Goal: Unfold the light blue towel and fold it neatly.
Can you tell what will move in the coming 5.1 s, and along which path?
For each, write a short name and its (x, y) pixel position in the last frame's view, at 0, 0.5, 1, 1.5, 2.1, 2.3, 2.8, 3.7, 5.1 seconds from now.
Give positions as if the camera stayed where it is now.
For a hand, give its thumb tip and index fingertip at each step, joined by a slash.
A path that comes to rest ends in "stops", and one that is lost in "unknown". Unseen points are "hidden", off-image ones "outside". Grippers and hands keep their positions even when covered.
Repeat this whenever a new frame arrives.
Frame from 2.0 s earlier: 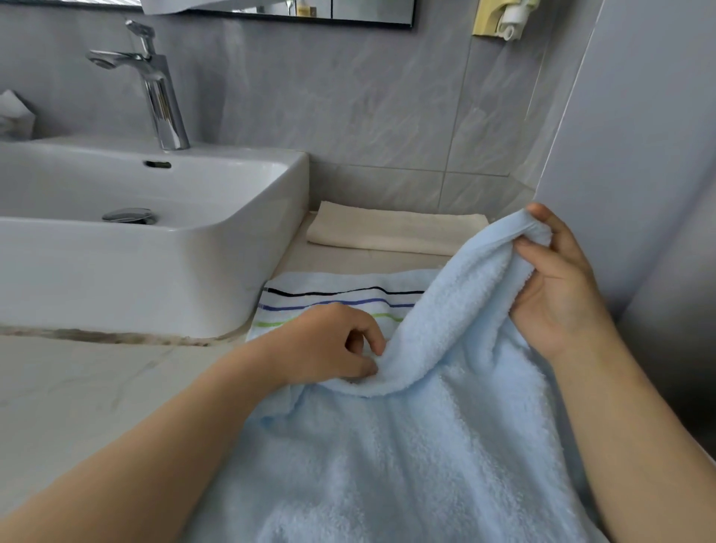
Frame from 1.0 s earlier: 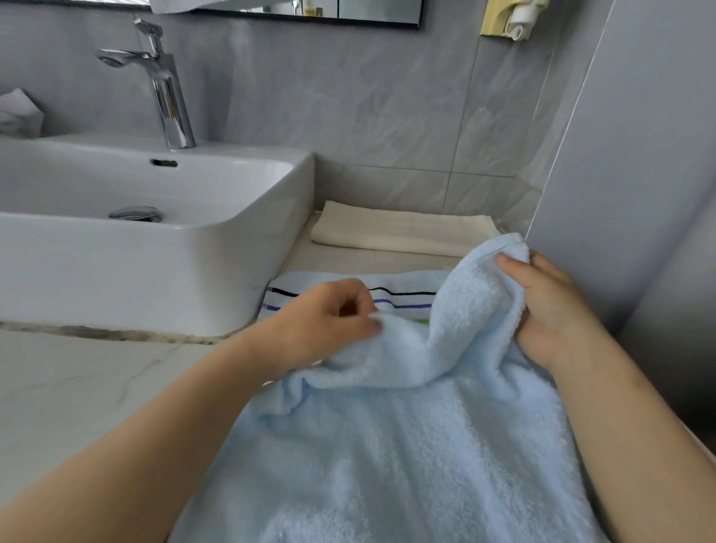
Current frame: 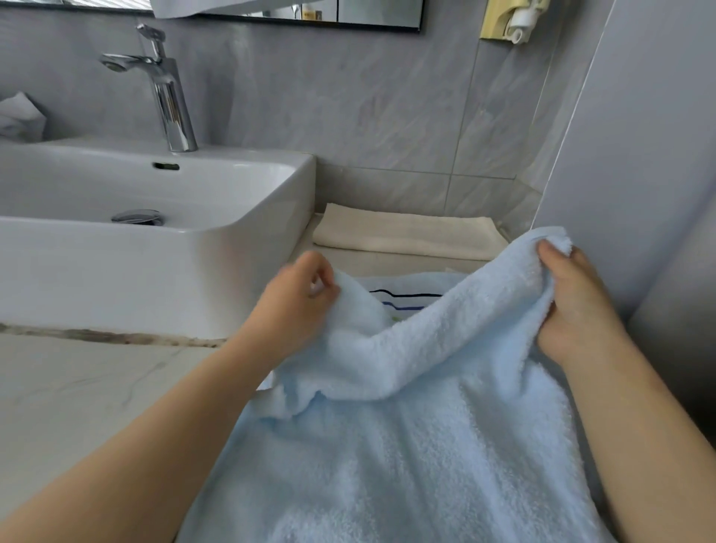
light blue towel: (408, 420) (407, 422) (415, 404) (407, 411) (410, 406) (406, 405) (415, 418) (414, 421) outside
left hand: (335, 280)/(332, 285) (315, 305)/(331, 305) (288, 290)/(305, 271) (302, 304)/(319, 286) (303, 295)/(315, 281) (309, 293)/(322, 283) (313, 295)/(319, 286) (309, 295)/(315, 292) (199, 370)/(181, 390)
right hand: (539, 237)/(524, 230) (495, 319)/(487, 322) (532, 286)/(531, 289) (495, 312)/(509, 312) (508, 295)/(519, 308) (504, 308)/(506, 314) (506, 342)/(514, 334) (502, 310)/(508, 311) (688, 418)/outside

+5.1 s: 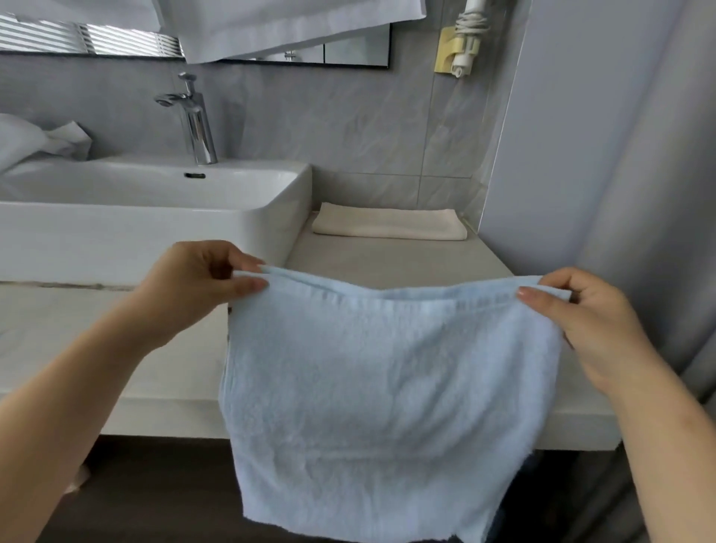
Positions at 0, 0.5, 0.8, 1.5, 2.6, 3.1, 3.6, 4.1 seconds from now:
light blue towel: (386, 409) (393, 395) (382, 393) (375, 393) (388, 346) (383, 342) (378, 321) (378, 321)
left hand: (262, 275)/(260, 273) (259, 258)/(242, 274) (254, 267)/(240, 278) (260, 278)/(252, 284) (335, 264)/(316, 252) (345, 260)/(340, 251) (380, 323)/(370, 296) (328, 327)/(331, 298)
right hand: (516, 286)/(536, 297) (528, 254)/(541, 279) (511, 286)/(524, 292) (485, 287)/(493, 279) (443, 264)/(451, 256) (419, 264)/(422, 251) (382, 326)/(382, 299) (414, 336)/(420, 300)

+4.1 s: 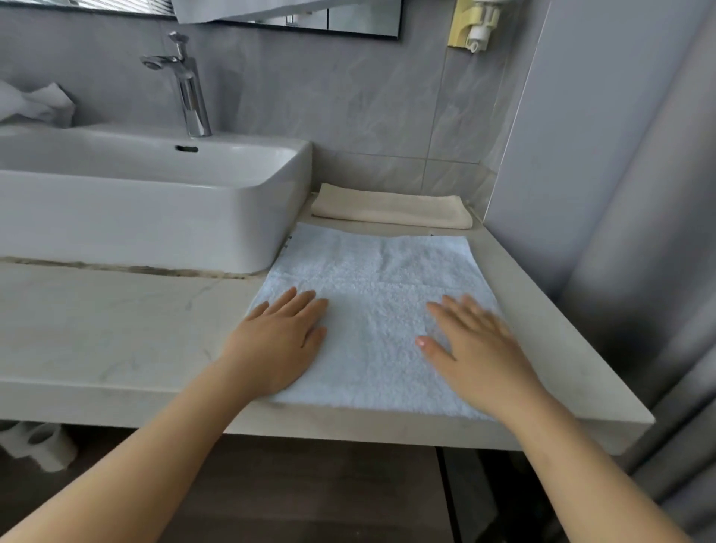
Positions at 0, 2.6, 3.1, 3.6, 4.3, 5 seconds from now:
light blue towel: (378, 313) hidden hidden (391, 296) (395, 300) (401, 301)

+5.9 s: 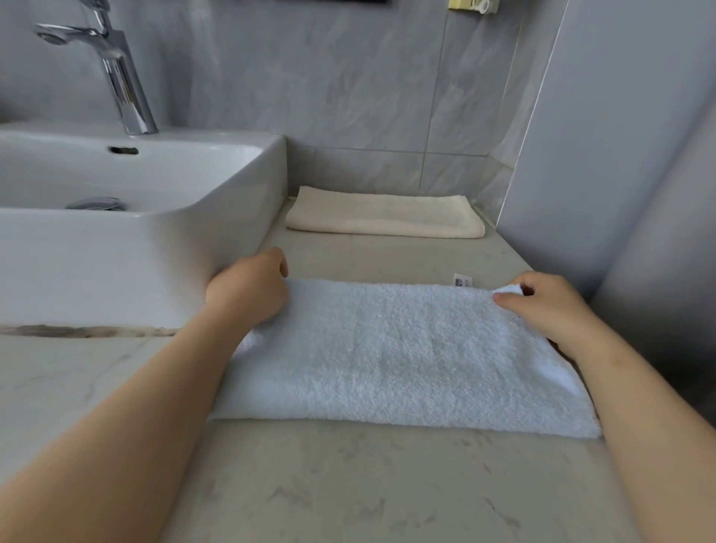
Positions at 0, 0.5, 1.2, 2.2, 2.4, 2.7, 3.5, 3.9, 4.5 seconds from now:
light blue towel: (401, 353) (399, 355) (386, 355) (386, 355) (386, 355) (387, 348) (394, 246) (387, 198) (386, 195)
left hand: (273, 275)/(282, 269) (265, 276)/(279, 277) (365, 316)/(365, 284) (316, 362)/(321, 322) (272, 360)/(257, 330) (283, 357)/(237, 330) (305, 231)/(292, 243) (315, 183)/(304, 190) (323, 173)/(311, 169)
right hand: (492, 294)/(502, 302) (492, 290)/(494, 296) (388, 318)/(387, 286) (482, 371)/(496, 334) (505, 359)/(520, 334) (507, 356)/(519, 335) (478, 251)/(493, 232) (454, 196)/(467, 179) (452, 184)/(460, 168)

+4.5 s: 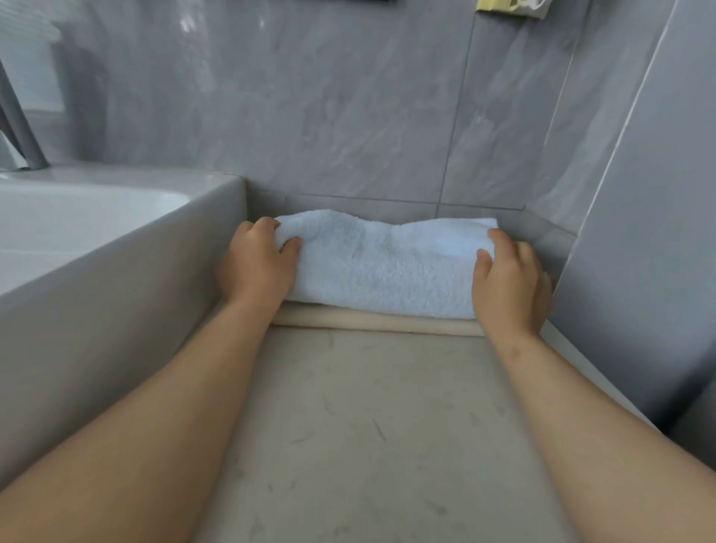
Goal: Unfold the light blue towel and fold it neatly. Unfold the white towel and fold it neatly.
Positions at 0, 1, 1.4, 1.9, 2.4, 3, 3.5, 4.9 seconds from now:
left hand: (292, 233)/(275, 225) (267, 250)/(294, 242) (346, 269)/(339, 255) (341, 294)/(335, 277) (248, 509)/(261, 434) unknown
right hand: (486, 253)/(495, 230) (493, 282)/(475, 272) (433, 275)/(442, 271) (415, 299)/(426, 277) (366, 541)/(368, 450) unknown

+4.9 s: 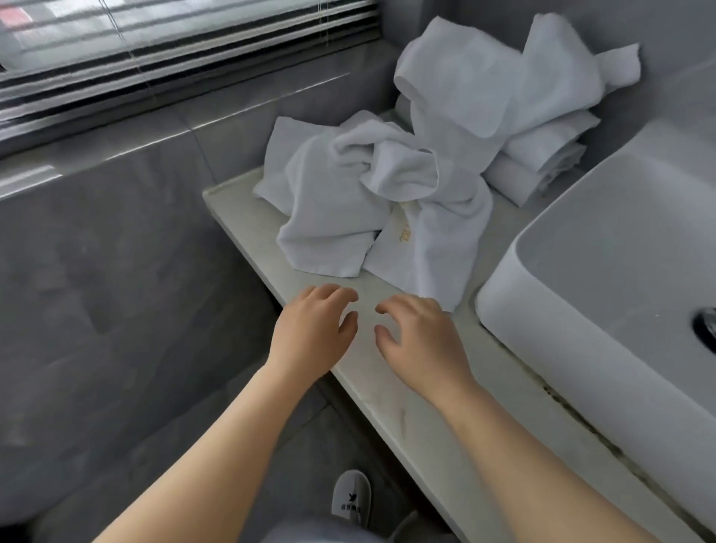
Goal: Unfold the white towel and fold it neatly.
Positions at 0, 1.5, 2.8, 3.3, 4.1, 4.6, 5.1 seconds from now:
white towel with gold logo: (431, 241) (431, 241) (388, 322) (396, 245) (424, 310) (483, 413) outside
plain white towel: (405, 168) (405, 168) (438, 191) (437, 113) (500, 131) (531, 282) (604, 418)
left hand: (351, 314)/(352, 298) (338, 234)/(344, 195) (376, 280)/(388, 271) (329, 131)/(390, 153) (436, 171)/(444, 160) (475, 336)/(497, 323) outside
right hand: (377, 321)/(373, 299) (390, 290)/(393, 261) (373, 230)/(398, 210) (419, 184)/(408, 158) (507, 150)/(489, 137) (529, 373)/(521, 326) outside

